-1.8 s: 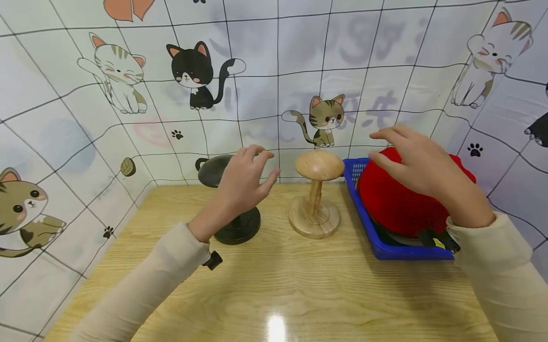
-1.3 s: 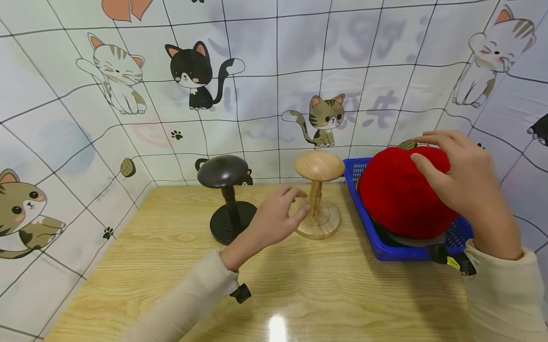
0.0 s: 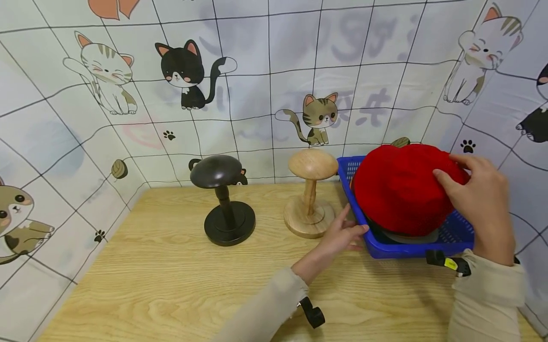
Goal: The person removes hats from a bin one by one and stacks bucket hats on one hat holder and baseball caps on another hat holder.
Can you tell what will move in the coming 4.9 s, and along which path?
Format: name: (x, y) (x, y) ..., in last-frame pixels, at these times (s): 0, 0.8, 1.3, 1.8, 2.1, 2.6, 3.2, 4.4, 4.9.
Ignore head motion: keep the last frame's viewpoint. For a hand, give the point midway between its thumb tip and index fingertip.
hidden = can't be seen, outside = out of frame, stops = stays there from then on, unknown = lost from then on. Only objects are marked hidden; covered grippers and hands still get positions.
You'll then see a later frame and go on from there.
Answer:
bright red bucket hat: (406, 190) (404, 190) (405, 191) (407, 188) (416, 188) (423, 192) (410, 197) (410, 202) (415, 198)
right hand: (449, 162) (459, 158) (463, 151) (473, 148) (492, 145) (500, 141) (467, 142) (473, 189) unknown

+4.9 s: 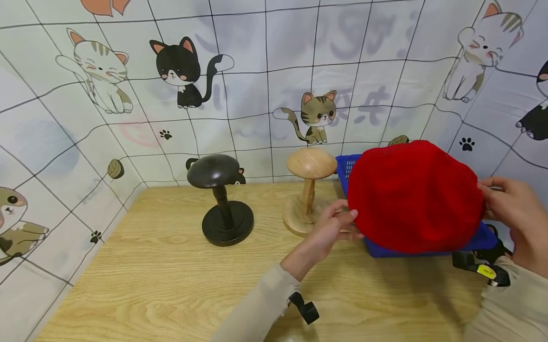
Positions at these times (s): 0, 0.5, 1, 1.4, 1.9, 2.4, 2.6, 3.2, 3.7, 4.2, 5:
bright red bucket hat: (414, 198) (408, 178) (365, 167) (339, 159) (321, 158) (320, 163) (317, 163) (314, 166) (310, 174) (309, 182) (308, 187)
left hand: (363, 213) (351, 195) (314, 182) (291, 179) (281, 178) (280, 177) (279, 177) (278, 180) (275, 184) (275, 189) (273, 192)

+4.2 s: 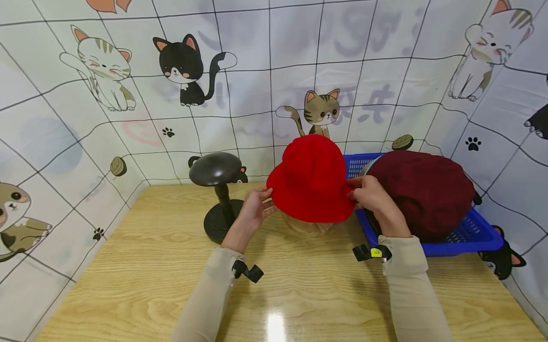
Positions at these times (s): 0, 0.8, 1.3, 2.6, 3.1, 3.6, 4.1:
left hand: (277, 187) (275, 191) (275, 192) (273, 191) (268, 184) (291, 182) (334, 207)
right hand: (351, 187) (346, 195) (342, 199) (343, 187) (346, 181) (361, 171) (415, 163)

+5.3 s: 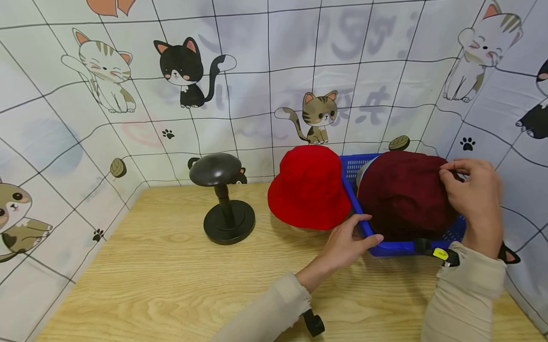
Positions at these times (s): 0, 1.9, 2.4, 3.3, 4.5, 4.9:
maroon bucket hat: (409, 195) (415, 194) (415, 186) (413, 203) (415, 183) (380, 165)
left hand: (382, 226) (381, 228) (379, 225) (366, 216) (356, 199) (322, 183)
right hand: (449, 168) (478, 152) (480, 144) unknown

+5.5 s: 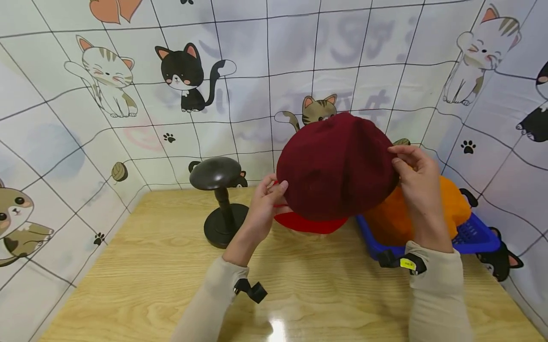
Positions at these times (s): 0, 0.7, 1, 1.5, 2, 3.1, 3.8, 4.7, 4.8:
maroon bucket hat: (337, 167) (325, 167) (323, 167) (319, 170) (317, 175) (313, 172) (311, 179) (310, 185) (309, 187)
left hand: (291, 182) (282, 181) (281, 181) (281, 183) (279, 185) (275, 180) (277, 185) (277, 190) (277, 190)
right hand: (395, 153) (376, 154) (371, 156) (367, 161) (360, 172) (356, 169) (351, 180) (343, 194) (343, 194)

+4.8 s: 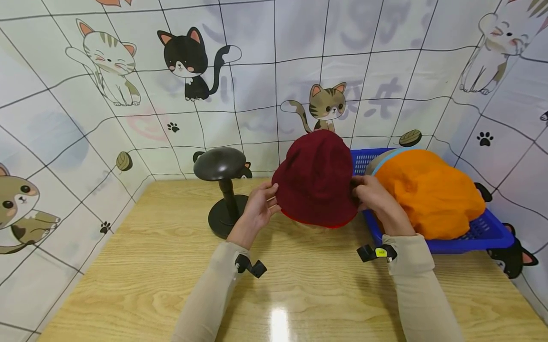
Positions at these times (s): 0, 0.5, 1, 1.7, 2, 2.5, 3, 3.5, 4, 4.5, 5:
left hand: (282, 183) (277, 183) (274, 183) (276, 184) (276, 184) (278, 187) (271, 180) (295, 182) (357, 221) (382, 221) (388, 220)
right hand: (351, 188) (348, 188) (344, 188) (343, 192) (345, 195) (345, 198) (350, 192) (367, 175) (444, 164) (448, 174) (450, 172)

